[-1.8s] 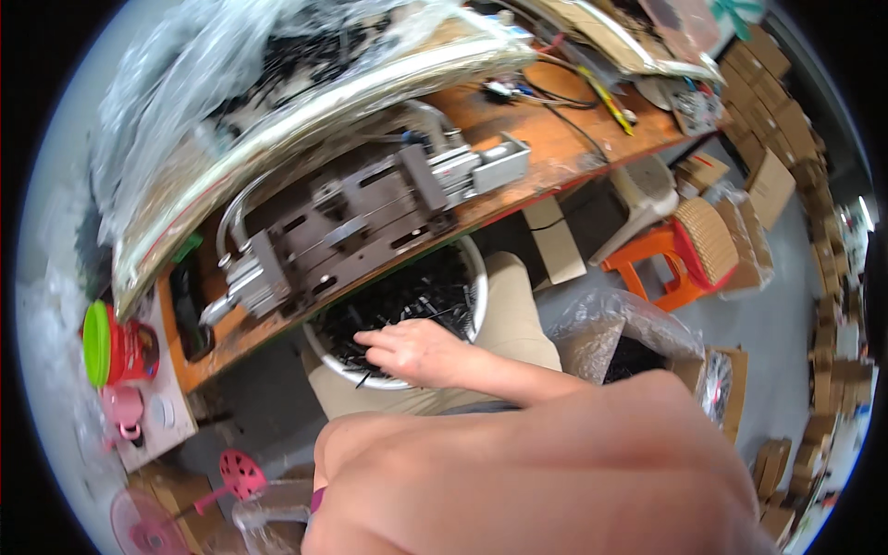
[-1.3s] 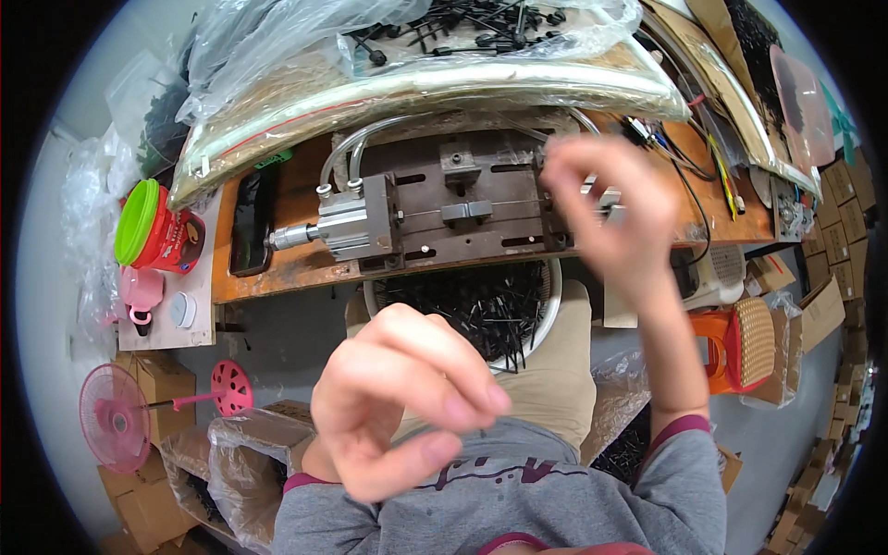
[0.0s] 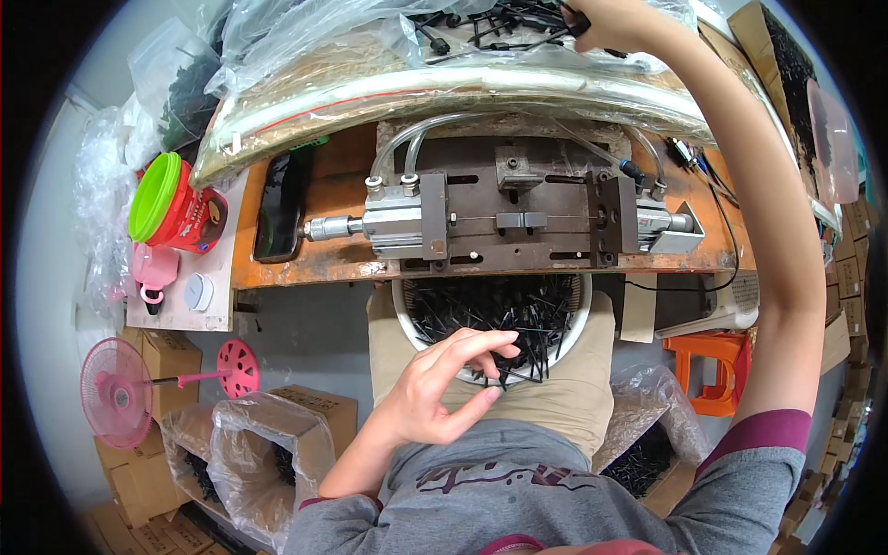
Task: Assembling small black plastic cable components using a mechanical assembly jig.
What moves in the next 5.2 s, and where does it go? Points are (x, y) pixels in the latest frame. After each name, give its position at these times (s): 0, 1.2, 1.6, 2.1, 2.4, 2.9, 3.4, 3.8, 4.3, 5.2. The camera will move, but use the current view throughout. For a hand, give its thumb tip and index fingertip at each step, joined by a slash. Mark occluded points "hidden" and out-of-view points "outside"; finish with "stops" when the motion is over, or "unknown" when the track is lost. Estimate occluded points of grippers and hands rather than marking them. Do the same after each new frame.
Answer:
bunch of black plastic stems: (573, 21) (586, 271) (575, 277) (587, 295) (632, 293) (672, 304) (606, 284) (667, 278) (620, 293) (614, 309)
black plastic stem with cap: hidden hidden hidden (551, 326) (515, 226) (519, 210) (521, 245) hidden hidden hidden
black plastic stem with cap: hidden hidden hidden hidden hidden hidden (574, 324) (520, 213) (521, 228) hidden
left hand: (490, 393)/(508, 333) (527, 316)/(513, 245) (533, 341)/(534, 304) (539, 360)/(540, 317) (521, 301)/(527, 274) (525, 284)/(525, 261) (564, 355)/(574, 313) (530, 288)/(527, 269) (554, 315)/(556, 282) (530, 286)/(527, 261)
right hand: (584, 48)/(592, 33) (556, 279)/(553, 288) (580, 236)/(549, 271) (591, 258)/(553, 282) (621, 275)/(599, 264) (636, 274)/(653, 268) (582, 252)/(590, 239) (678, 250)/(663, 250) (613, 252)/(606, 266) (618, 256)/(597, 290)

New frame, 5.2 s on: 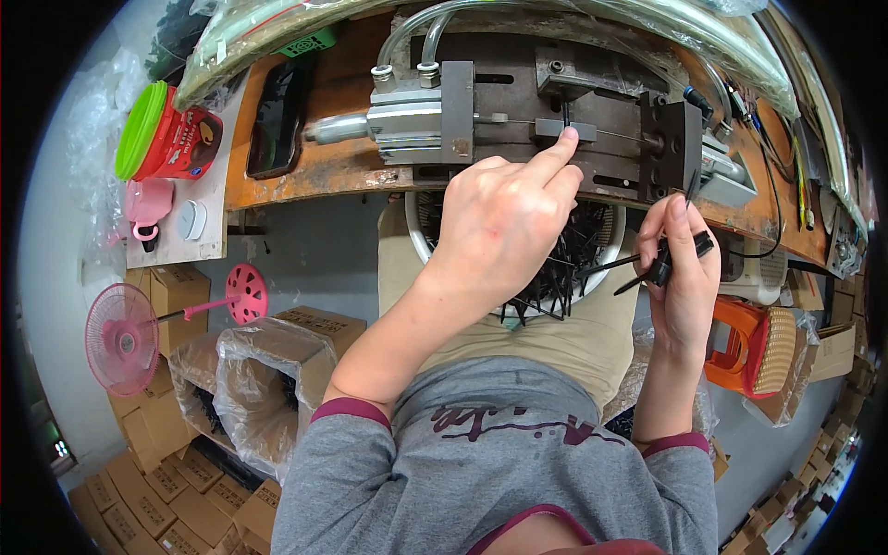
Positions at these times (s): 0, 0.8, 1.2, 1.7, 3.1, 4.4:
bunch of black plastic stems: (666, 255) (696, 254) (709, 260) (670, 211) hidden hidden
black plastic stem with cap: hidden hidden hidden hidden (670, 146) (568, 163)
left hand: (568, 211)/(569, 180) (556, 215)/(565, 193) (547, 201)/(552, 179) (622, 300)/(636, 248) (565, 200)/(569, 174) outside
right hand: (678, 193)/(648, 229) (666, 241)/(677, 212) (669, 247)/(687, 221) (611, 246)/(647, 197) (639, 208)/(665, 182) (592, 169)/(611, 130)

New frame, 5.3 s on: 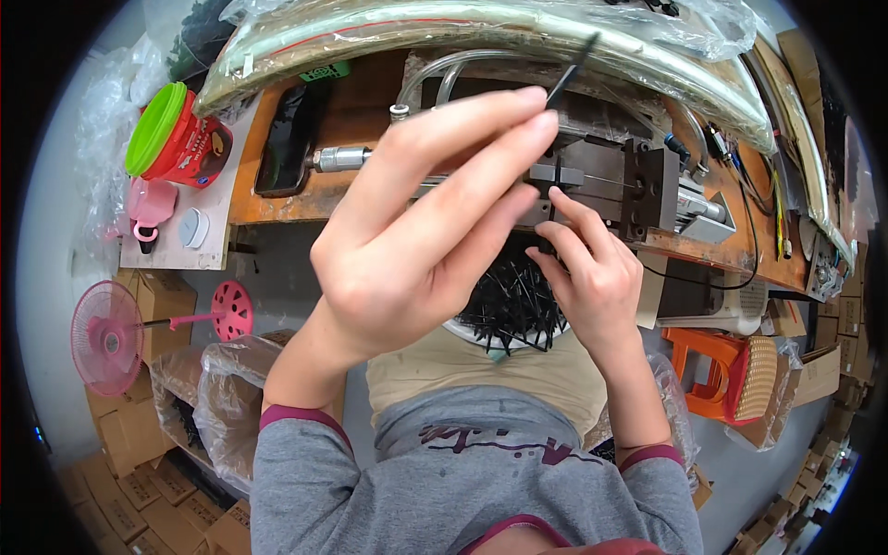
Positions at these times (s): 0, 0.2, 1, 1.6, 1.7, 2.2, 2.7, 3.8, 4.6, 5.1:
bunch of black plastic stems: hidden hidden outside outside outside outside outside outside (659, 219) (659, 230)
black plastic stem with cap: (562, 86) (520, 138) (539, 160) (557, 158) (554, 157) (557, 160) (569, 219) hidden hidden hidden
left hand: (501, 185)/(533, 115) (511, 232)/(515, 161) (539, 260)/(543, 231) (552, 246)/(554, 225) (547, 247)/(548, 226) (546, 246)/(548, 225) (551, 303)/(557, 279) (540, 351)/(558, 296) (560, 239)/(578, 180) (583, 304)/(605, 224)
right hand: (541, 253)/(549, 230) (549, 241)/(556, 216) outside (601, 8)/outside outside (576, 3)/outside outside outside (691, 175)/(664, 168) (653, 206)/(638, 196)

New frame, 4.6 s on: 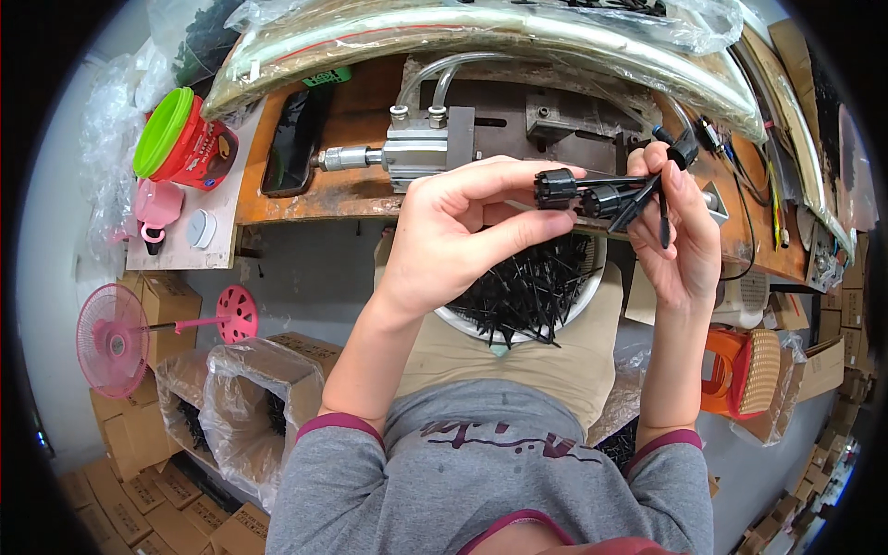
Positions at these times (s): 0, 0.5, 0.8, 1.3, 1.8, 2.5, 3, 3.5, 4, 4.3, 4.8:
bunch of black plastic stems: (631, 191) (635, 205) (615, 223) (654, 209) (668, 208) (646, 245) (658, 238) (654, 239) (657, 248) (671, 233) (654, 236)
black plastic stem with cap: hidden hidden hidden (569, 207) (549, 157) (556, 177) hidden hidden hidden hidden hidden
black plastic stem with cap: hidden hidden hidden hidden hidden (594, 271) (548, 164) (549, 160) hidden hidden hidden
black plastic stem with cap: hidden hidden hidden hidden hidden hidden hidden hidden (588, 276) (549, 201) (549, 161)
left hand: (551, 226)/(566, 170) (575, 286)/(591, 208) (609, 296)/(619, 240) (551, 276)/(575, 245) (543, 233)/(549, 212) (562, 308)/(593, 254) (544, 243)/(548, 219) (546, 243)/(552, 211) (560, 334)/(585, 280) (541, 256)/(552, 220) (542, 236)/(547, 211)
right hand: (675, 161)/(649, 156) (639, 192)/(625, 184) (595, 241)/(616, 209) (634, 213)/(659, 206) (695, 220)/(700, 210) (665, 231)/(652, 222) (694, 226)/(682, 217) (687, 224)/(673, 216) (688, 226)/(671, 217) (704, 218)/(688, 209) (687, 225)/(672, 215)

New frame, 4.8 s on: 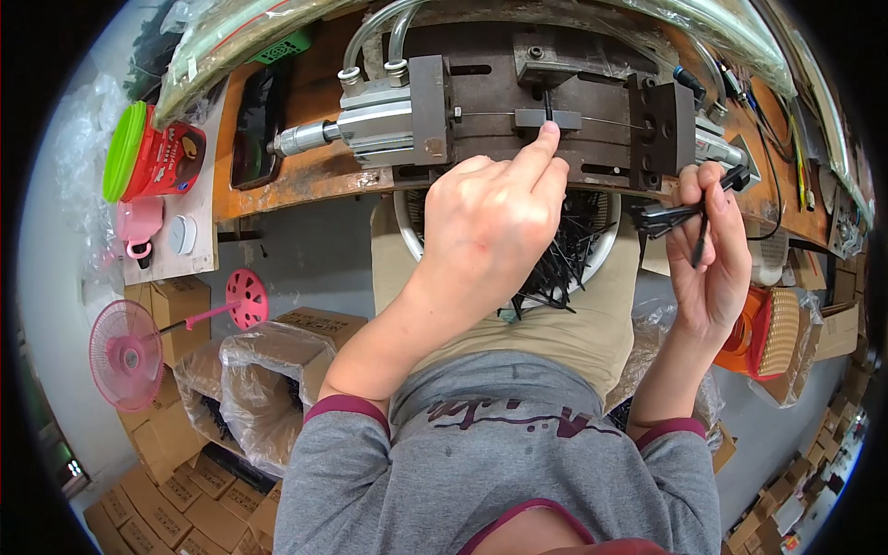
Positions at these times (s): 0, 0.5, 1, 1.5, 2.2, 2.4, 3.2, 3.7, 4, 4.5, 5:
bunch of black plastic stems: (687, 211) (671, 214) (695, 188) (685, 189) (735, 190) (729, 198) (659, 214) hidden hidden hidden hidden
black plastic stem with cap: (548, 111) (550, 152) hidden hidden hidden hidden hidden hidden hidden hidden hidden
black plastic stem with cap: hidden (604, 260) (550, 113) (550, 108) hidden hidden hidden hidden hidden hidden hidden
black plastic stem with cap: hidden hidden hidden hidden (553, 153) (548, 113) (548, 139) hidden hidden hidden hidden
black plastic stem with cap: hidden hidden hidden hidden hidden hidden hidden (549, 122) (549, 107) (550, 143) hidden
black plastic stem with cap: hidden hidden hidden hidden hidden hidden hidden (693, 231) (703, 229) (593, 148) (547, 114)
left hand: (546, 200)/(550, 170) (580, 312)/(608, 252) (550, 209)/(554, 180) (556, 200)/(555, 168) (558, 222)/(555, 190) (554, 207)/(553, 182) (621, 251)/(620, 211) (549, 217)/(558, 188) (550, 198)/(556, 171) (546, 247)/(548, 217) (538, 326)/(538, 285)
right hand: (720, 191)/(701, 177) (695, 192)/(670, 176) (724, 188)/(704, 151) (726, 190)/(696, 157) (745, 205)/(731, 152) (731, 203)/(724, 158) (661, 198)/(625, 143) (684, 222)/(677, 150) (721, 279)/(716, 152) (587, 217)/(598, 191) (555, 199)/(562, 179)

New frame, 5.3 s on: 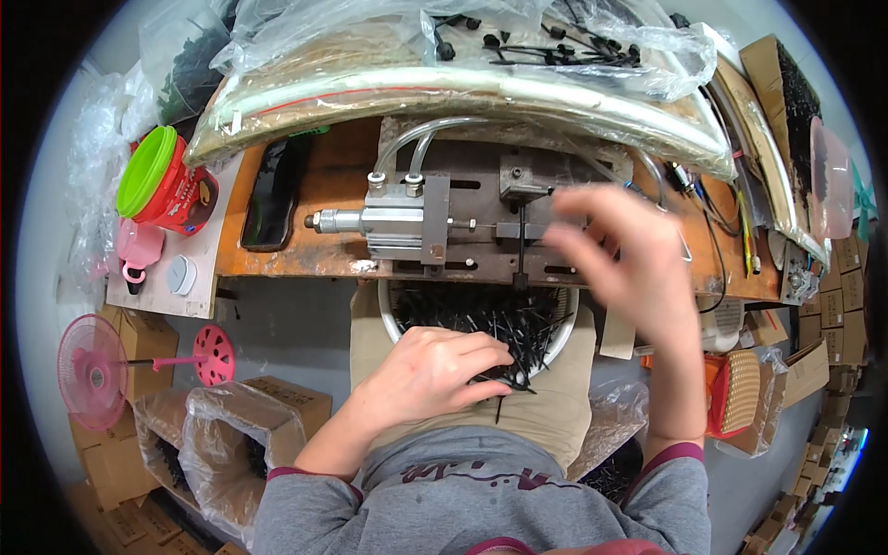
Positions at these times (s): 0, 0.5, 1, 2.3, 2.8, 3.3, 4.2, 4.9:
bunch of black plastic stems: (583, 57) (583, 57) (560, 57) (688, 51) (624, 250) (623, 264) (601, 298) (621, 294)
black plastic stem with cap: hidden hidden hidden hidden (562, 285) (526, 224) hidden hidden
black plastic stem with cap: hidden hidden hidden hidden hidden hidden (534, 252) (526, 229)
left hand: (504, 390)/(502, 362) (505, 405)/(506, 382) (504, 409)/(506, 384) (530, 250)/(516, 179) (523, 309)/(542, 264) (518, 298)/(522, 278) (524, 307)/(532, 277) (537, 309)/(541, 278)
right hand: (556, 236)/(571, 210) (609, 80)/(553, 22) (583, 64)/(571, 48) (707, 40)/(679, 33) (659, 214)/(634, 198) (666, 239)/(645, 223) (641, 263)/(618, 248) (650, 275)/(632, 253)

